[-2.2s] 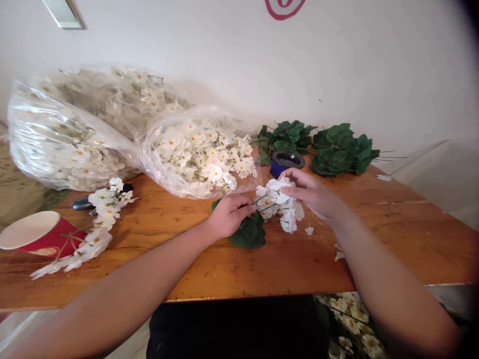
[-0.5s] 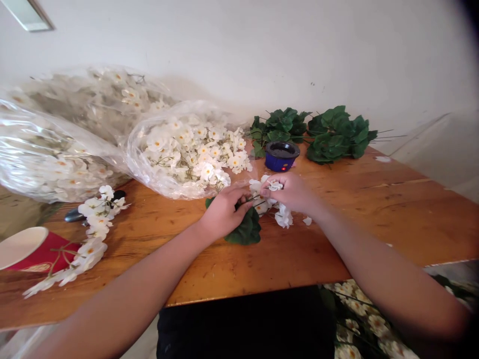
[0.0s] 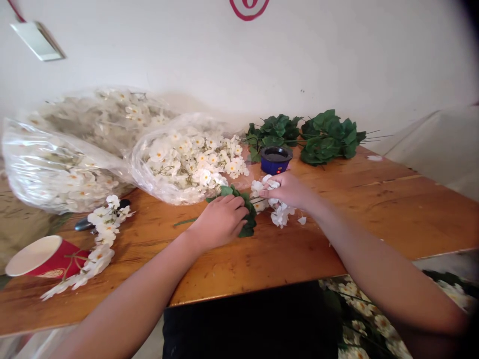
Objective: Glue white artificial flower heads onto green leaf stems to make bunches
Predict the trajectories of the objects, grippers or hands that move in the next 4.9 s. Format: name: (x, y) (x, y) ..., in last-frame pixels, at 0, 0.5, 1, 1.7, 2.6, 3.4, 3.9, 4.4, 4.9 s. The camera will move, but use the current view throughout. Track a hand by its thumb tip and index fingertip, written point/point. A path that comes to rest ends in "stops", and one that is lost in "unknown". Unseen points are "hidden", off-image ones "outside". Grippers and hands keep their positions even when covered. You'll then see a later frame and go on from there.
green leaf stem with white flowers: (254, 204) (258, 206) (257, 214) (258, 212) (251, 216) (244, 215) (247, 213) stops
white artificial flower head sprig: hidden hidden hidden hidden (209, 182) (220, 182) (220, 195) (223, 199) (220, 193)
left hand: (246, 222)/(247, 217) (233, 223)/(232, 223) (247, 220)/(248, 227) (242, 215)/(246, 216) (250, 210)/(250, 206) (238, 197)/(240, 194) (235, 199)/(236, 185) (242, 203)/(240, 186) (232, 198)/(235, 201)
right hand: (258, 195)/(270, 194) (259, 198)/(270, 196) (260, 198)/(270, 195) (260, 197)/(270, 196) (222, 195)/(216, 195) (238, 188)/(221, 184) (240, 197)/(232, 180) (236, 204)/(225, 181) (240, 197)/(224, 177)

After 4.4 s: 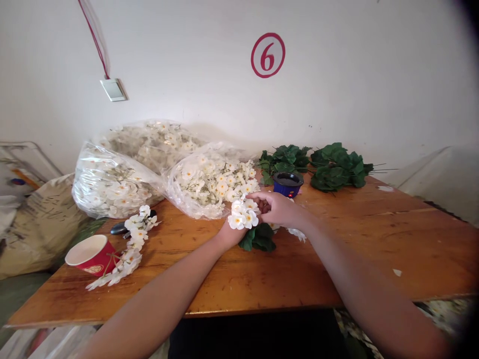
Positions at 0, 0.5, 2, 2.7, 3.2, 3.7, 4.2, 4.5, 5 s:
left hand: (259, 219)/(258, 204) (250, 214)/(253, 217) (255, 220)/(257, 217) (254, 225)/(257, 223) (251, 220)/(252, 222) (252, 218)/(252, 219) (253, 220)/(255, 223) (252, 221)/(253, 227) (257, 220)/(253, 222)
right hand: (255, 220)/(245, 198) (260, 213)/(246, 195) (257, 215)/(251, 214) (250, 234)/(250, 213) (247, 214)/(252, 218) (252, 218)/(249, 220) (253, 219)/(255, 220) (252, 221)/(254, 223) (253, 209)/(253, 214)

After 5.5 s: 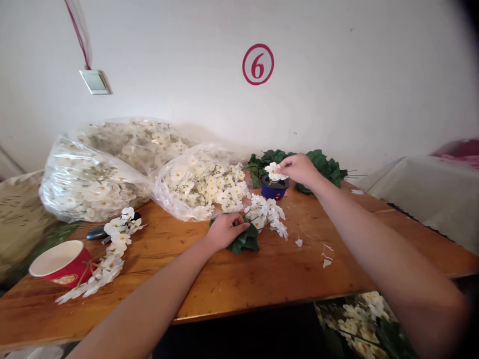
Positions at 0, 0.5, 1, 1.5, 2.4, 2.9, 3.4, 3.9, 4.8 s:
white artificial flower head sprig: (275, 172) (273, 171) (269, 172) (276, 162) (269, 165) (260, 200) stops
right hand: (275, 172)/(279, 172) (275, 171)/(275, 172) (272, 171)/(271, 172) (277, 163)/(278, 163) (268, 165)/(272, 166) (262, 203)/(268, 203) stops

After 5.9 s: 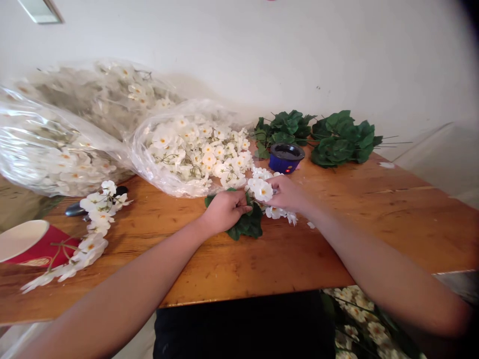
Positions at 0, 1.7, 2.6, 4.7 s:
green leaf stem with white flowers: (254, 206) (229, 151) (244, 137) hidden
left hand: (249, 208)/(241, 212) (213, 170)/(211, 170) (219, 177)/(220, 184) (236, 187)/(232, 199)
right hand: (259, 201)/(265, 202) (230, 215)/(234, 217) (237, 201)/(241, 202) (374, 137)/(372, 138)

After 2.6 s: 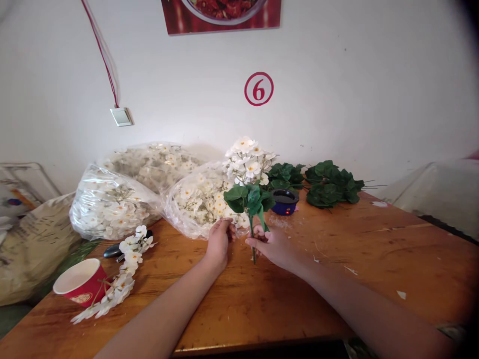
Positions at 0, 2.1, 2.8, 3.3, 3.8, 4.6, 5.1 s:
green leaf stem without flowers: hidden hidden hidden hidden (331, 182) (298, 134) (346, 188)
left hand: (232, 220)/(232, 225) (245, 228)/(242, 238) (259, 240)/(254, 246) (256, 239)/(256, 246) (251, 233)/(250, 243) (251, 233)/(249, 243) (234, 216)/(235, 223)
right hand: (246, 240)/(250, 241) (349, 185)/(349, 186) (304, 191)/(304, 188) (312, 198)/(311, 192) (307, 194)/(306, 193) (309, 165)/(308, 168) (288, 205)/(287, 212)

